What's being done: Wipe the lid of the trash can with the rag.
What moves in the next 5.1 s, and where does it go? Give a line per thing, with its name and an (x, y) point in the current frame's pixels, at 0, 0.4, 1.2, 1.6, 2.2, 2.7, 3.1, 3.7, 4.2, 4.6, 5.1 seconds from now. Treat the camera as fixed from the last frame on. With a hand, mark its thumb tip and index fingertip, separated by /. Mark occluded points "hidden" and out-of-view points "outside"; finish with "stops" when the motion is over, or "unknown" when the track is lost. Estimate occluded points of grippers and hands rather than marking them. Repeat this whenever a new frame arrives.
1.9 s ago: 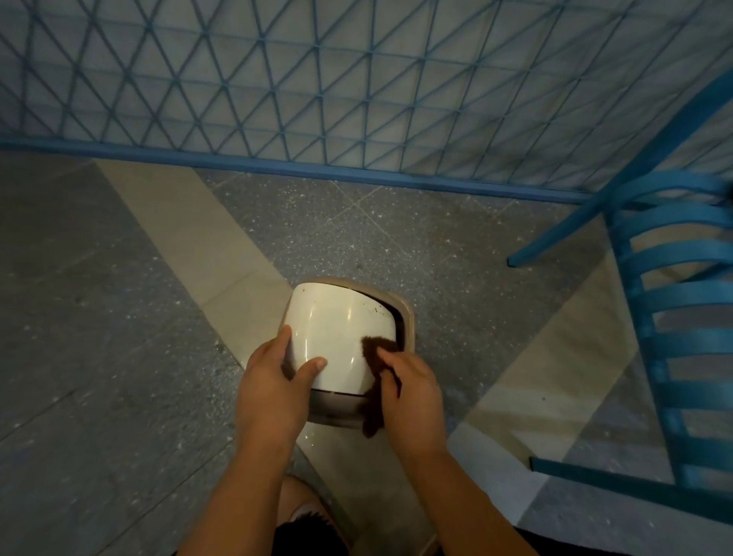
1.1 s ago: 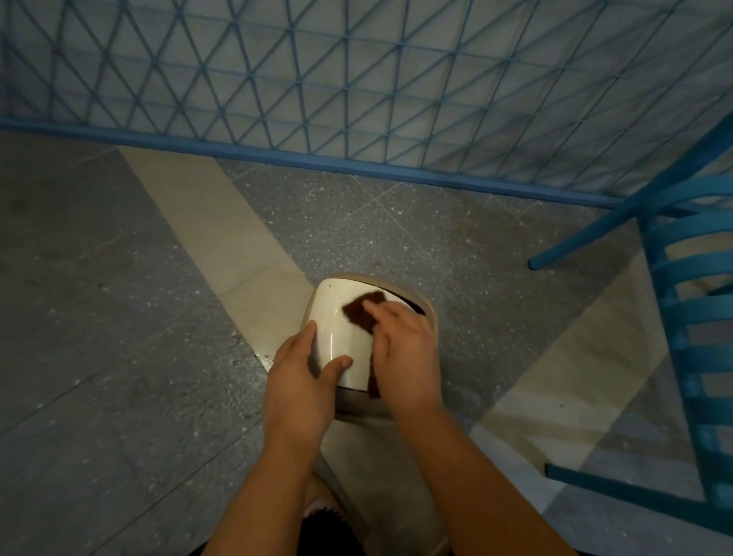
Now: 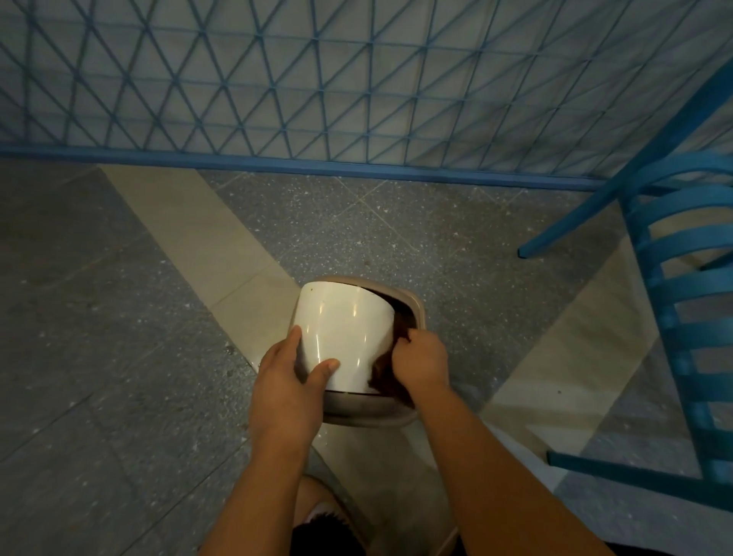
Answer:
dark brown rag: (389, 371) (357, 320) (350, 337) (455, 405) (379, 309) (358, 299) (354, 287) (383, 296) (323, 317) (380, 280) (353, 283)
small beige trash can with white swing lid: (355, 346) (354, 344) (355, 341) (355, 352) (342, 347) (334, 346) (338, 347) (352, 345) stops
left hand: (331, 355)/(293, 323) (332, 353)/(291, 322) (333, 351)/(295, 320) (323, 359)/(260, 326) (340, 380)/(283, 336) (339, 379)/(281, 337) (340, 380)/(280, 337) (334, 377)/(285, 326) (323, 357)/(288, 315) (326, 355)/(289, 313) (329, 350)/(294, 307)
right hand: (408, 339)/(398, 352) (375, 332)/(361, 299) (369, 351)/(351, 320) (465, 382)/(460, 355) (388, 301)/(382, 271) (368, 309)/(352, 284) (368, 292)/(346, 268) (395, 277)/(376, 253) (345, 337)/(322, 317) (389, 302)/(366, 262) (361, 295)/(344, 261)

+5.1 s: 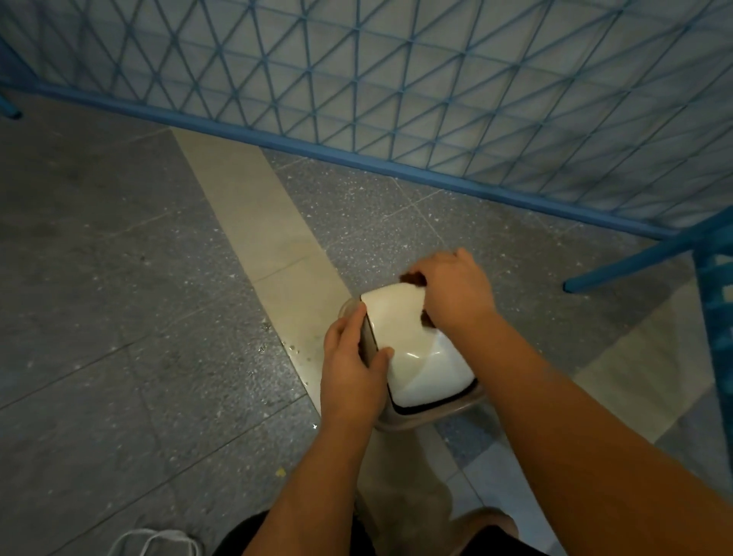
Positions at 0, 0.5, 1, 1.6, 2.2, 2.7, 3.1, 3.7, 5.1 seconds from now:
dark brown rag: (418, 287) (446, 306) (413, 359) (466, 396) (445, 438) (476, 436) (447, 370) (439, 408) (455, 307)
small beige trash can with white swing lid: (412, 352) (426, 349) (424, 345) (426, 346) (430, 348) (412, 341) (409, 340) (412, 339) (404, 339)
left hand: (388, 347)/(360, 299) (394, 344)/(386, 285) (358, 321)/(387, 289) (396, 328)/(392, 283) (394, 337)/(401, 281) (446, 358)/(464, 287) (434, 349)/(464, 292) (449, 354)/(468, 288) (385, 329)/(368, 282)
right hand: (424, 300)/(412, 263) (458, 301)/(446, 273) (428, 383)/(411, 351) (481, 424)/(466, 386) (462, 444)/(445, 412) (490, 426)/(491, 388) (460, 371)/(468, 339) (462, 402)/(466, 374) (462, 305)/(459, 283)

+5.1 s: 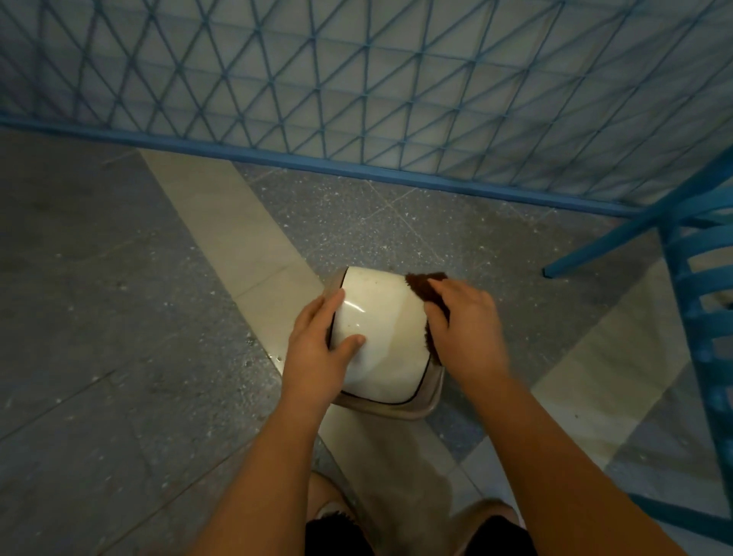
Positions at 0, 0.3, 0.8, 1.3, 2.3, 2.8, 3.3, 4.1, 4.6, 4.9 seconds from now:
dark brown rag: (429, 304) (343, 275) (382, 270) (365, 298) (395, 393) (384, 323) (381, 398) (349, 428) (492, 414) (478, 392)
small beige trash can with white swing lid: (381, 340) (383, 341) (381, 339) (387, 342) (388, 338) (385, 339) (390, 337) (393, 339) (403, 338) (402, 338)
left hand: (361, 332)/(341, 287) (346, 330)/(334, 288) (355, 330)/(339, 286) (323, 320)/(341, 288) (330, 303)/(351, 270) (321, 294)/(350, 270) (347, 294)/(356, 269) (348, 300)/(355, 274) (358, 302)/(355, 268) (323, 361)/(323, 366)
right hand: (435, 301)/(431, 279) (355, 290)/(341, 267) (404, 269)/(387, 261) (381, 324)/(368, 298) (417, 407)/(399, 376) (400, 346)/(392, 319) (401, 419)/(383, 397) (358, 427)/(350, 395) (513, 404)/(508, 377) (494, 382)/(491, 358)

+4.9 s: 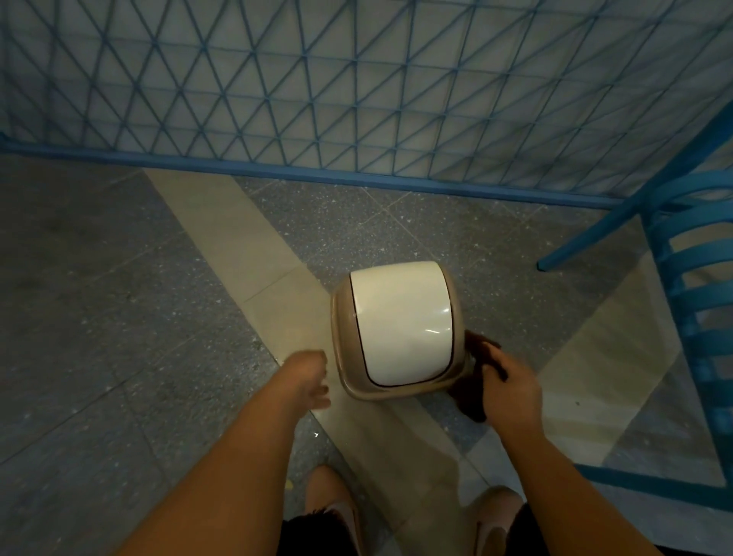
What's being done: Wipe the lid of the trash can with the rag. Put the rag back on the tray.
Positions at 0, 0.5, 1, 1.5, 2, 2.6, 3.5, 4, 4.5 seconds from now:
dark brown rag: (474, 376) (441, 395) (445, 374) (449, 365) (461, 357) (484, 372) outside outside outside
small beige trash can with white swing lid: (400, 329) (391, 315) (395, 298) stops
left hand: (326, 354)/(326, 360) (327, 360)/(323, 336) (340, 343)/(331, 320) (341, 336)/(332, 320) (392, 352)/(393, 371) (462, 344)/(478, 331) (722, 306)/(705, 276) outside outside
right hand: (489, 366)/(485, 344) (447, 377)/(452, 353) (455, 359)/(461, 337) (460, 352)/(463, 330) (467, 346)/(490, 311) (491, 381)/(502, 336) outside outside outside

